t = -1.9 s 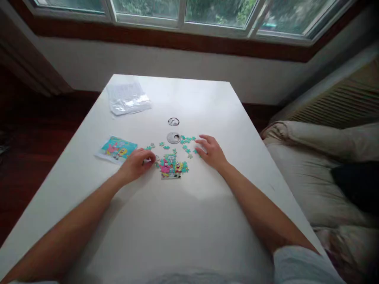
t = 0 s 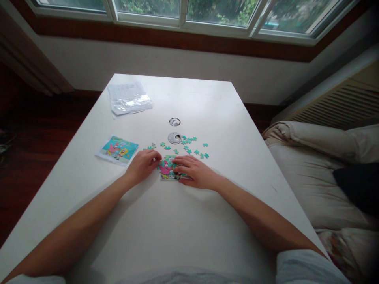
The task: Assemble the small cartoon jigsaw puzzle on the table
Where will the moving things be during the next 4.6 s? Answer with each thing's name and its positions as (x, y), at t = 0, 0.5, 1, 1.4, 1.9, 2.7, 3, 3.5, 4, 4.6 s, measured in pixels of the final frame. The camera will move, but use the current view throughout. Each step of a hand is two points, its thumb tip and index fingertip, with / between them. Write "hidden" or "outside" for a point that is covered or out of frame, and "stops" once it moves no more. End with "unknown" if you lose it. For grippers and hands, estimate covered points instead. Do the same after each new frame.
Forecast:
small green jigsaw piece: (161, 160) (163, 159) (170, 167) (174, 169) (185, 159) stops
left hand: (158, 161)/(160, 161) (161, 160)/(164, 157) (170, 165)/(169, 167) (174, 168)/(170, 170) (175, 177)/(175, 178) (173, 183)/(180, 182) (174, 184)/(179, 182) (173, 185)/(178, 184) (173, 186)/(177, 185) (171, 183)/(177, 181)
right hand: (180, 181)/(173, 173) (180, 179)/(174, 173) (179, 166)/(179, 166) (176, 172)/(176, 170) (192, 158)/(187, 162) (188, 162)/(183, 161) (186, 163)/(182, 162) (187, 162)/(184, 162) stops

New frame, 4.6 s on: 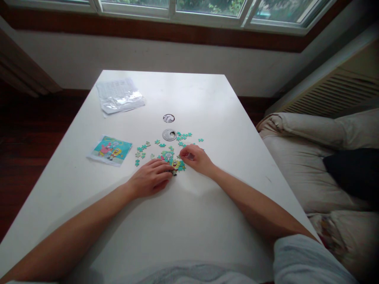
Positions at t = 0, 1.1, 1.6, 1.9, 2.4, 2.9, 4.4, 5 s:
small green jigsaw piece: (179, 155) (177, 164) (177, 166) (176, 166) (176, 168) (178, 167) (181, 178) (181, 178)
right hand: (183, 157)/(182, 158) (181, 166)/(179, 168) (180, 167)/(180, 168) (178, 167)/(178, 168) (178, 167)/(178, 168) (178, 167)/(177, 166) (200, 138)/(199, 143) (197, 150)/(197, 149)

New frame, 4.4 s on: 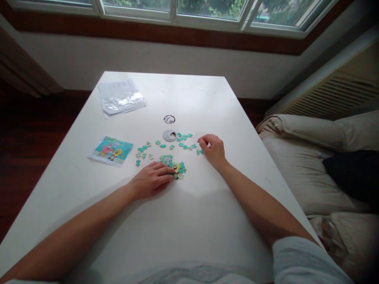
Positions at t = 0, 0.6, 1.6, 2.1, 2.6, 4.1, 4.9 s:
small pale green jigsaw piece: (139, 155) (139, 155) hidden hidden (139, 157) (142, 157) (159, 157)
left hand: (168, 182)/(175, 180) (167, 181)/(173, 180) (138, 151)/(137, 153) (138, 155)/(138, 154) (138, 159)/(137, 157) (136, 166)/(137, 165) (158, 158)/(160, 156)
right hand: (200, 139)/(200, 144) (197, 151)/(197, 150) (192, 153)/(189, 153) (191, 154)/(189, 153) (191, 154)/(189, 153) (191, 154)/(189, 153) (187, 155)/(187, 157)

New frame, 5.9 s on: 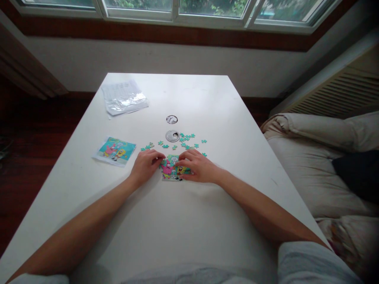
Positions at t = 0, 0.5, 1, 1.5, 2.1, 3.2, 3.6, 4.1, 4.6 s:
small pale green jigsaw piece: (163, 159) (162, 159) (162, 160) (163, 160) (153, 159) (155, 164) stops
small green and pink jigsaw piece: (152, 144) (152, 144) (152, 144) (152, 144) (152, 144) (155, 146) (158, 150) (159, 156) (159, 157)
left hand: (162, 159)/(165, 159) (160, 159)/(163, 159) (161, 160)/(163, 160) (162, 162)/(165, 161) (152, 157)/(154, 157) (152, 156)/(157, 150) (154, 157)/(158, 152) (156, 159)/(159, 159) (144, 151)/(147, 150)
right hand: (180, 177)/(176, 166) (181, 179)/(176, 168) (181, 179)/(177, 168) (182, 179)/(177, 168) (199, 144)/(198, 148) (197, 146)/(197, 149) (197, 147)/(196, 149) (194, 156)/(190, 153) (200, 147)/(193, 149)

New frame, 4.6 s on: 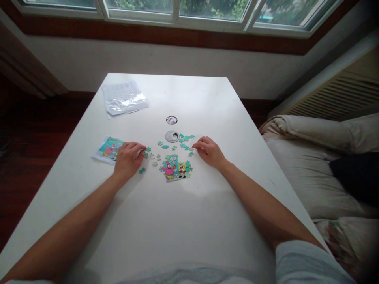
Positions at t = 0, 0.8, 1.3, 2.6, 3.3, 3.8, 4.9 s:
left hand: (143, 151)/(146, 150) (140, 148)/(145, 144) (140, 149)/(145, 150) (136, 153)/(141, 152) (150, 162)/(152, 161) (152, 164)/(155, 163) (154, 166)/(160, 161)
right hand: (199, 147)/(192, 149) (198, 146)/(192, 147) (199, 149)/(193, 149) (207, 147)/(203, 145) stops

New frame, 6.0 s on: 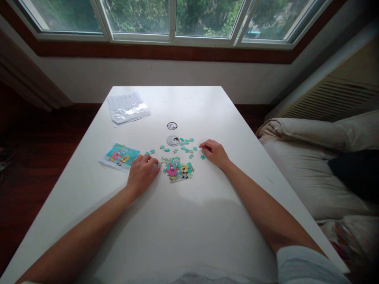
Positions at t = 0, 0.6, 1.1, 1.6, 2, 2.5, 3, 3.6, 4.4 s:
left hand: (158, 167)/(158, 164) (155, 168)/(162, 169) (159, 169)/(159, 168) (156, 169)/(158, 166) (156, 171)/(159, 168) (157, 171)/(159, 169) (159, 171)/(157, 172) (156, 174)/(159, 172) (166, 180)/(168, 181)

